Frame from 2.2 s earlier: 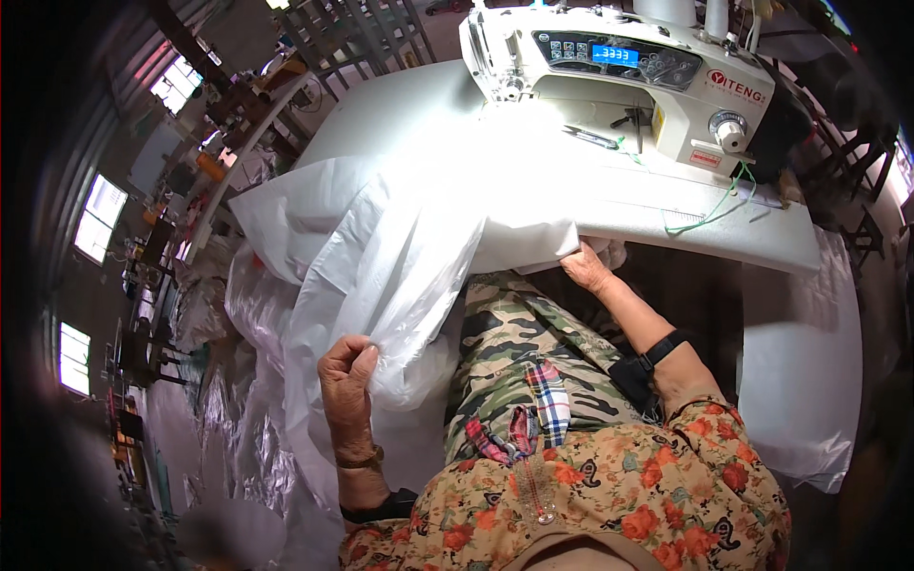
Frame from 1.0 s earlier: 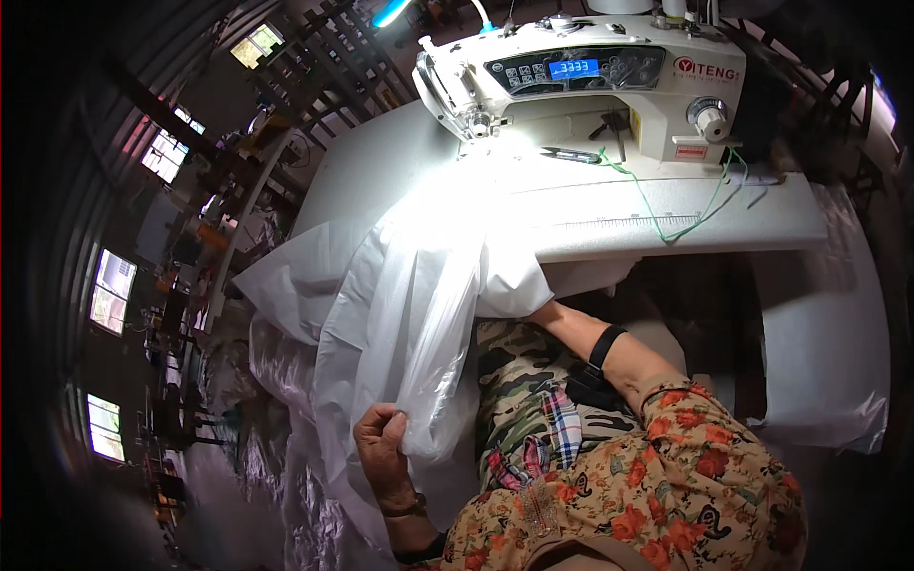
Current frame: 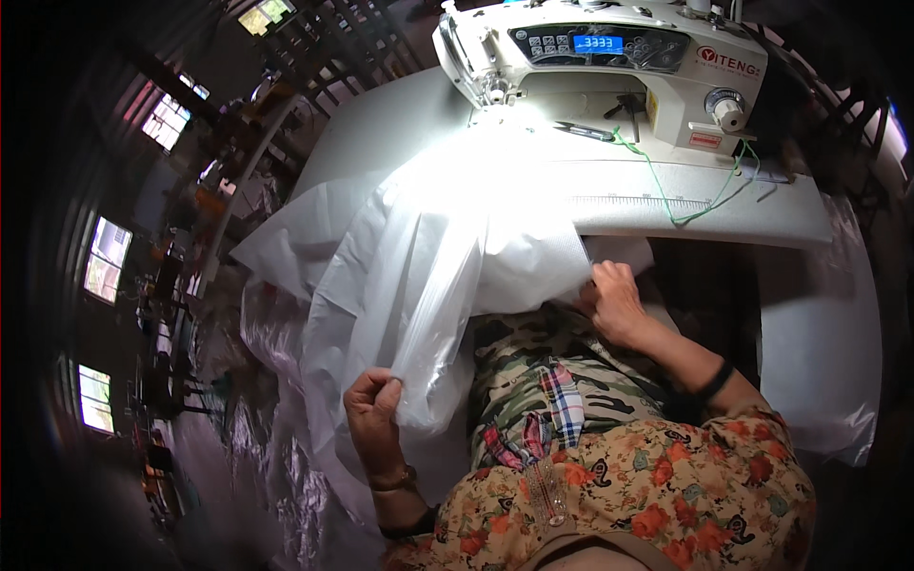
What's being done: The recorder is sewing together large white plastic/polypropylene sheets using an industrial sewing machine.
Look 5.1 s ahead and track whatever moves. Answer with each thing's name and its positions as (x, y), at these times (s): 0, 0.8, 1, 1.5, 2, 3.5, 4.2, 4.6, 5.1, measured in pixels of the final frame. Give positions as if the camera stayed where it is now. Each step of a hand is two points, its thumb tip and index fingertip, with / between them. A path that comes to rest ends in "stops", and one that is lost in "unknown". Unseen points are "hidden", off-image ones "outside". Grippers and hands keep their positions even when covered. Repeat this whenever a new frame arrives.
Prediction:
large white woven plastic sheets with clear liner: (414, 264) (414, 339) (403, 348) (403, 350) (398, 343) (386, 345) (383, 353) (385, 337) (384, 311)
left hand: (392, 383)/(397, 381) (476, 387)/(481, 386) (501, 393)/(504, 393) (491, 398)/(495, 404) (431, 387)/(432, 397) (450, 382)/(451, 363) (454, 377)/(451, 359) (457, 382)/(448, 357) (442, 368)/(446, 358)
right hand: (581, 307)/(590, 302) (573, 451)/(580, 445) (547, 476)/(565, 457) (509, 477)/(524, 459) (511, 415)/(493, 358) (471, 327)/(470, 317) (473, 353)/(471, 344) (465, 332)/(465, 320) (478, 282)/(488, 253)

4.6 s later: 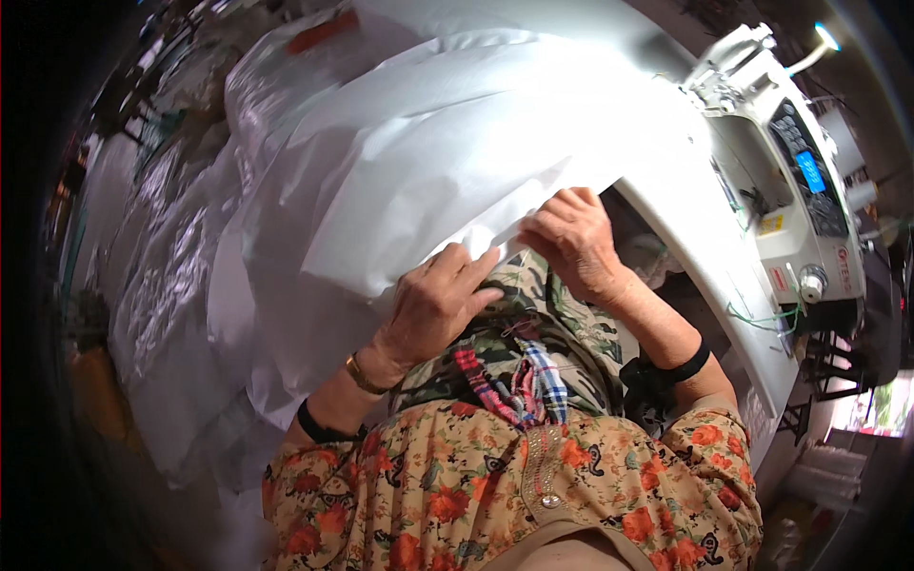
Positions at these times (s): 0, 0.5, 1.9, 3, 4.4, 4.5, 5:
large white woven plastic sheets with clear liner: (436, 178) (458, 152) (524, 131) (549, 86) (466, 151) (481, 149) (492, 132)
left hand: (479, 284)/(496, 255) (482, 261)/(491, 253) (507, 290)/(496, 288) (631, 154)/(620, 152) (429, 285)/(423, 280) (413, 273)/(414, 274) (432, 260)/(426, 258)
right hand: (520, 241)/(532, 230) (565, 207)/(597, 193) (618, 149)/(643, 128) (648, 148)/(649, 119) (601, 307)/(602, 309) (605, 315)/(608, 317) (519, 226)/(525, 222)

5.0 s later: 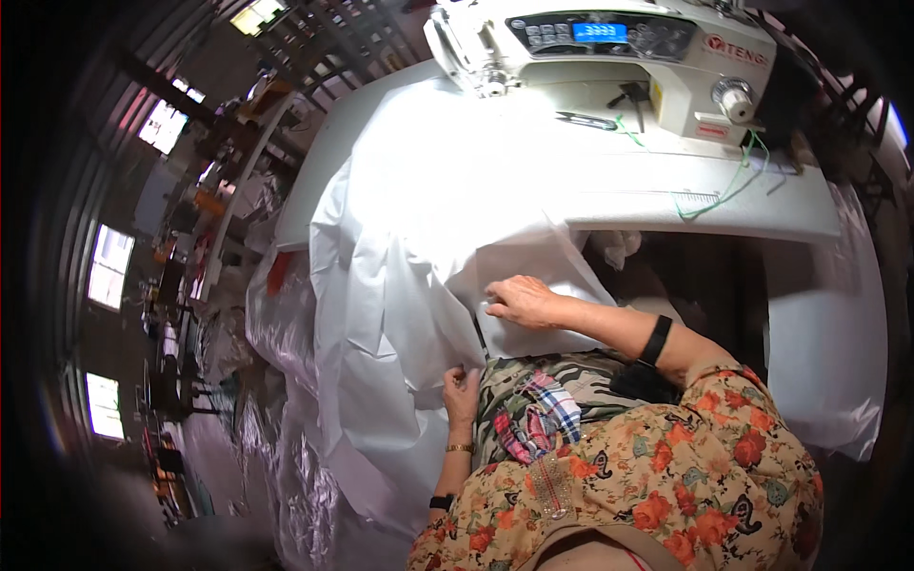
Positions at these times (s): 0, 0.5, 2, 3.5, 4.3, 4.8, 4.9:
large white woven plastic sheets with clear liner: (421, 257) (407, 265) (413, 288) (406, 305) (393, 357) (406, 361) (410, 361)
left hand: (466, 368)/(464, 369) (474, 376)/(471, 374) (510, 435)/(478, 415) (420, 386)/(413, 386) (384, 426)/(386, 421) (475, 448)/(476, 420) (468, 446)/(468, 417)
right hand: (484, 309)/(492, 298) (468, 303)/(482, 307) (484, 459)/(486, 436) (516, 427)/(512, 426) (474, 450)/(480, 443) (472, 454)/(467, 437) (476, 455)/(471, 437)

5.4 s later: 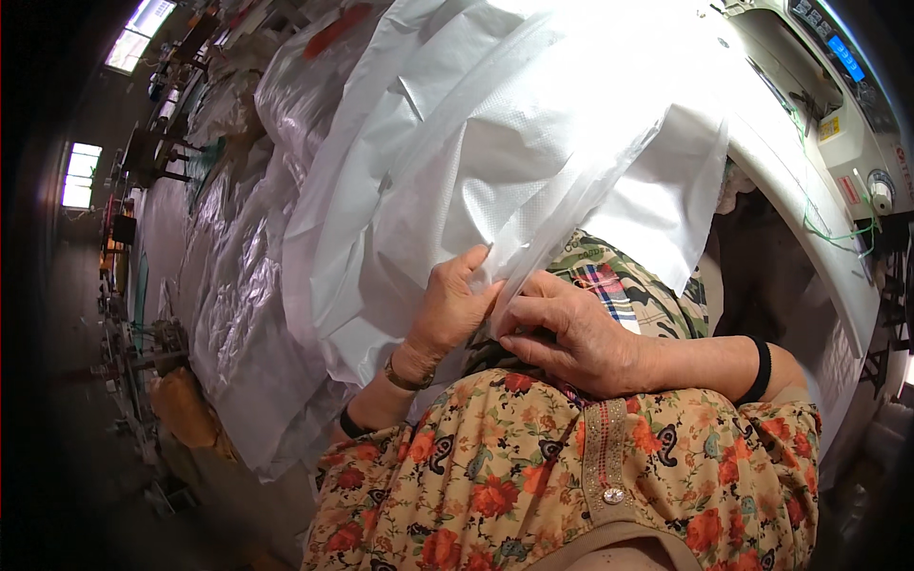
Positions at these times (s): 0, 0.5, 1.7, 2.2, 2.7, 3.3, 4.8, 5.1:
large white woven plastic sheets with clear liner: (486, 157) (490, 160) (504, 168) (472, 169) (447, 177) (532, 121) (475, 115) (459, 148)
left hand: (506, 280)/(497, 263) (474, 292)/(480, 295) (446, 293)/(452, 297) (456, 303)/(474, 305) (473, 311)/(502, 281) (399, 198)/(398, 202) (488, 279)/(481, 279) (508, 290)/(504, 302)
right hand: (508, 342)/(510, 331) (480, 347)/(484, 325) (665, 274)/(663, 275) (546, 305)/(552, 292) (523, 313)/(514, 292) (585, 188)/(624, 137) (522, 239)/(518, 225) (545, 267)/(544, 254)

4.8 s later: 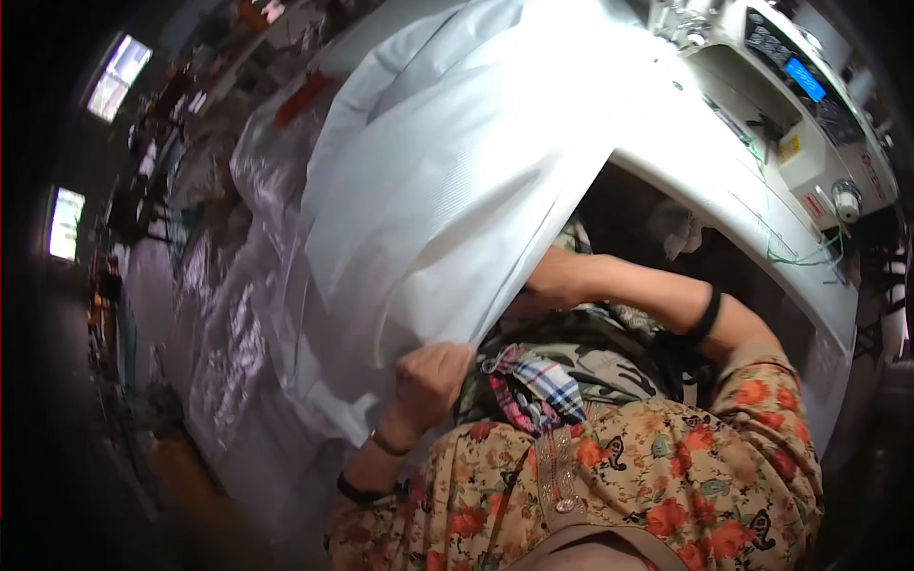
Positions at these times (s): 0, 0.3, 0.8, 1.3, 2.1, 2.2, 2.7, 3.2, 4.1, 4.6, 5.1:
large white woven plastic sheets with clear liner: (443, 200) (431, 237) (418, 254) (409, 263) (435, 234) (428, 228) (456, 169) (462, 154) (503, 123) (490, 118) (494, 118)
left hand: (470, 359)/(465, 359) (490, 363)/(488, 374) (495, 373)/(485, 350) (472, 369)/(469, 339) (493, 363)/(503, 346) (485, 361)/(494, 343) (451, 352)/(454, 344) (454, 363)/(458, 352) (505, 338)/(491, 335) (532, 279)/(524, 281) (554, 233)/(559, 225)
right hand: (498, 313)/(494, 298) (521, 343)/(519, 332) (509, 361)/(512, 347) (502, 342)/(501, 329) (542, 307)/(558, 285) (550, 281)/(567, 260) (587, 187)/(603, 167) (608, 150)/(616, 122) (614, 117)/(632, 95) (617, 114)/(631, 88) (624, 115)/(621, 109)

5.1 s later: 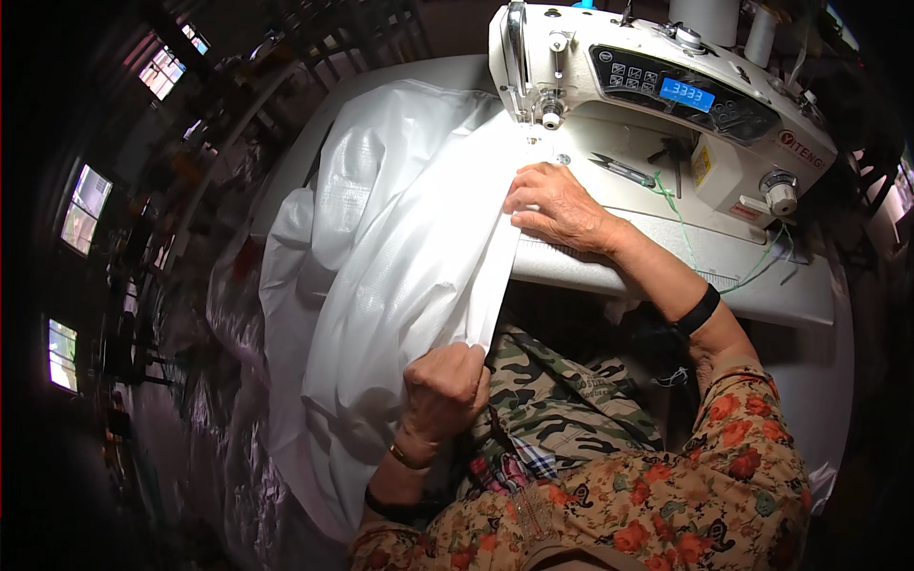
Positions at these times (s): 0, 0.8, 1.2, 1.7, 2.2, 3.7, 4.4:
large white woven plastic sheets with clear liner: (393, 278) (394, 263) (389, 255) (374, 244) (378, 256) (381, 242) (370, 224)
left hand: (476, 365)/(476, 360) (485, 350)/(480, 358) (498, 286)/(490, 296) (518, 213)/(510, 219) (526, 202)/(517, 210) (521, 222)/(518, 221) (515, 183)/(512, 185)
right hand: (514, 222)/(513, 211) (506, 240)/(518, 198) (508, 220)/(524, 186) (538, 199)/(530, 182) (543, 184)/(539, 178) (545, 191)/(539, 190) (537, 188)/(533, 181)

